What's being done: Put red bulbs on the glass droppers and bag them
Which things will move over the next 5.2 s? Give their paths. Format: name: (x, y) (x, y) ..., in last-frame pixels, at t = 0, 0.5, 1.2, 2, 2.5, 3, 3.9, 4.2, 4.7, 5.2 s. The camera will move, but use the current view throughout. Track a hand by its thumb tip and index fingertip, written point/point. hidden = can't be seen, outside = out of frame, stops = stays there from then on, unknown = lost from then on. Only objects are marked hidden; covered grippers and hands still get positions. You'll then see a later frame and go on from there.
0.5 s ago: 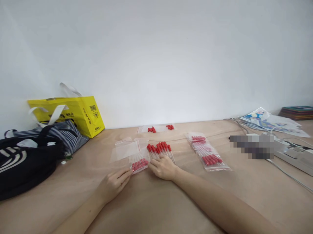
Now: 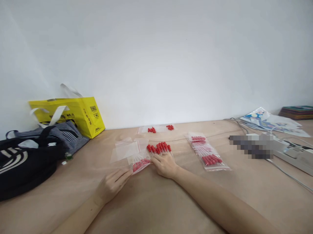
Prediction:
small zip bag filled with red-bulb droppers: (139, 162) (139, 163) (137, 162) (136, 167) (134, 166) (134, 162) stops
empty clear zip bag: (126, 150) (126, 150) (126, 150) (126, 150) (126, 150) (123, 149) (151, 186) (146, 186) (157, 194) (161, 194)
glass dropper with red bulb: hidden hidden hidden hidden (172, 154) (172, 154) (172, 154) (172, 154) (172, 154) (180, 154)
left hand: (127, 175)/(133, 174) (128, 176)/(136, 174) (133, 174)/(142, 172) (129, 177)/(133, 180) (123, 173)/(125, 172) (115, 153)/(112, 149) (143, 186)/(148, 169) (140, 193)/(145, 170) (166, 214)/(174, 182) (156, 213)/(158, 177)
right hand: (154, 162)/(152, 163) (154, 163)/(154, 166) (142, 172)/(145, 174) (158, 160)/(159, 162) (176, 173)/(174, 172) (181, 173)/(180, 174) (179, 164)/(176, 165) (174, 148)/(174, 148) (167, 145)/(170, 149) (180, 140)/(178, 142)

